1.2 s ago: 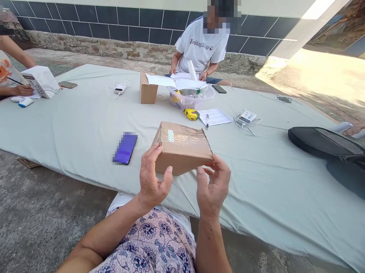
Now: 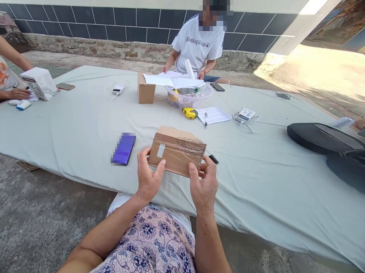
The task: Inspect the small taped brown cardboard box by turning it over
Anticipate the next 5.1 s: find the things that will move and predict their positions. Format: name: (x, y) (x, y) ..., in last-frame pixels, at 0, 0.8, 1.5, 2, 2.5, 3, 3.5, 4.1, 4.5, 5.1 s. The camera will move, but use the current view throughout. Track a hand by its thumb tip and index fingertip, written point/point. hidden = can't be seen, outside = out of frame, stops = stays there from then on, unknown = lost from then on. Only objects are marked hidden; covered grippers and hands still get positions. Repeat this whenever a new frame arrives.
small taped brown cardboard box: (177, 152) (181, 153) (177, 156) (176, 158) (165, 147) (175, 154) (181, 153) (182, 152) (183, 156) (172, 150)
left hand: (162, 160)/(153, 149) (156, 160)/(154, 153) (159, 163)/(153, 156) (170, 167)/(151, 145) (155, 154)/(134, 139) (155, 159)/(152, 157) (174, 182)/(149, 146) (180, 188)/(149, 148) (172, 188)/(150, 149) (156, 168)/(142, 143)
right hand: (191, 163)/(199, 155) (191, 161)/(201, 157) (200, 157)/(202, 153) (196, 162)/(199, 153) (183, 167)/(186, 153) (187, 164)/(194, 148) (203, 162)/(215, 146) (168, 183)/(217, 145) (214, 161)/(215, 153) (184, 159)/(203, 142)

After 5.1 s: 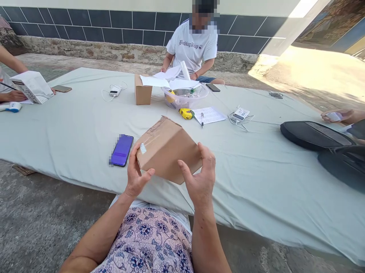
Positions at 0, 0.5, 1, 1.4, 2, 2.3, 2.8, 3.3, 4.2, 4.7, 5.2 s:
small taped brown cardboard box: (168, 150) (170, 143) (168, 145) (175, 150) (174, 157) (175, 157) (171, 155) (169, 158) (169, 165) (171, 162) (174, 165)
left hand: (153, 168)/(139, 144) (144, 155)/(139, 148) (141, 152)/(141, 150) (145, 153)/(145, 153) (145, 154)/(145, 151) (140, 152)/(145, 149) (159, 162)/(138, 148) (137, 151)/(136, 146) (135, 148)/(137, 145) (143, 155)/(132, 140) unknown
right hand: (180, 159)/(198, 142) (157, 165)/(184, 145) (172, 164)/(197, 146) (187, 161)/(210, 147) (208, 162)/(206, 149) (218, 161)/(208, 149) (170, 163)/(209, 146) (194, 162)/(208, 147) (187, 179)/(206, 149) (187, 153)/(192, 145) (193, 146)/(189, 147)

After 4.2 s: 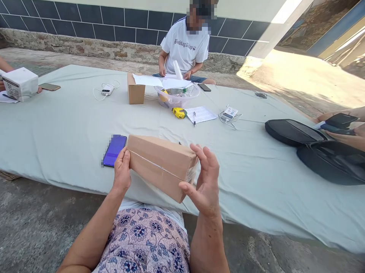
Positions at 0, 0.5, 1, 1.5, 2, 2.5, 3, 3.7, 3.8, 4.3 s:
small taped brown cardboard box: (162, 165) (164, 161) (167, 165) (163, 166) (164, 161) (160, 156) (154, 146) (155, 142) (153, 143) (163, 151)
left hand: (128, 149)/(130, 145) (136, 155)/(125, 140) unknown
right hand: (179, 179)/(197, 148) (179, 153)/(184, 145) (185, 145)/(181, 147) (180, 145)/(179, 148) (171, 143)/(178, 138) (165, 147)/(175, 130) (161, 159)/(169, 139) (152, 166)/(182, 139) (159, 163)/(175, 142) (187, 156)/(181, 151)

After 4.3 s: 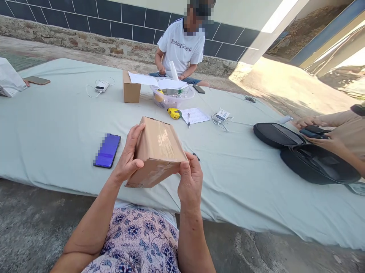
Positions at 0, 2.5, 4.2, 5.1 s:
small taped brown cardboard box: (157, 152) (163, 147) (146, 140) (152, 167)
left hand: (141, 162)/(142, 125) (158, 167)/(145, 128) (128, 135)/(139, 130) (135, 147)/(154, 153)
right hand: (181, 158)/(176, 152) (155, 168)/(199, 144) (156, 175)/(173, 146) (159, 182)/(180, 146)

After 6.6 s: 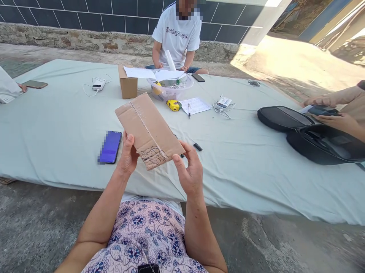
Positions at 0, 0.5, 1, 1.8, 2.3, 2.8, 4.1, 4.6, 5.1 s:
small taped brown cardboard box: (149, 131) (151, 127) (148, 123) (130, 122) (132, 120) (131, 118) (134, 119) (129, 120) (140, 126)
black marker pen: hidden hidden hidden (179, 147) (204, 185) (179, 177) (181, 175) (205, 153) (181, 146)
left hand: (131, 133)/(136, 126) (142, 137)/(127, 123) (143, 142)/(126, 121) (125, 135)/(116, 123) (128, 136)/(110, 121) (129, 138)/(109, 119) (130, 138)/(114, 120) (123, 134)/(112, 122) (133, 134)/(125, 126)
right hand: (174, 154)/(177, 142) (170, 152)/(197, 132) (176, 146)/(196, 131) (179, 142)/(175, 140) (188, 182)/(189, 165) (162, 173)/(158, 165) (164, 169)/(162, 161) (196, 148)/(196, 144) (170, 153)/(177, 145)

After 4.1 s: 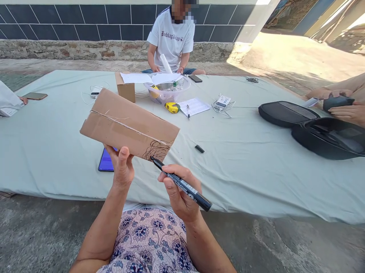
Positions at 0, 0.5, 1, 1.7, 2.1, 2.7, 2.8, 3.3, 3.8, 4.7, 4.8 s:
small taped brown cardboard box: (130, 127) (126, 127) (138, 133) (144, 134) (145, 134) (146, 132) stops
black marker pen: (181, 184) (206, 157) (182, 149) stops
smartphone with purple screen: (107, 159) (107, 159) (107, 159) (107, 159) (107, 159) (107, 159) (107, 159) (107, 159) (115, 156) (127, 159) (127, 160)
left hand: (127, 146)/(110, 129) (120, 143)/(109, 130) (130, 142)/(123, 133) (142, 142)/(132, 138) (143, 142)/(143, 144) (145, 137)/(148, 144) (146, 138)/(148, 144) (95, 153)/(94, 150) (108, 154)/(107, 157) (118, 160)/(116, 155) (117, 162)/(116, 156)
right hand: (163, 178)/(161, 169) (196, 153)/(196, 148) (171, 157)/(178, 148) (160, 155)/(170, 138) (159, 156)/(171, 137) (163, 148)/(167, 135) (163, 148)/(168, 137) (166, 154)/(165, 148) (153, 162)/(151, 156) (137, 168)/(138, 157) (135, 169)/(136, 159)

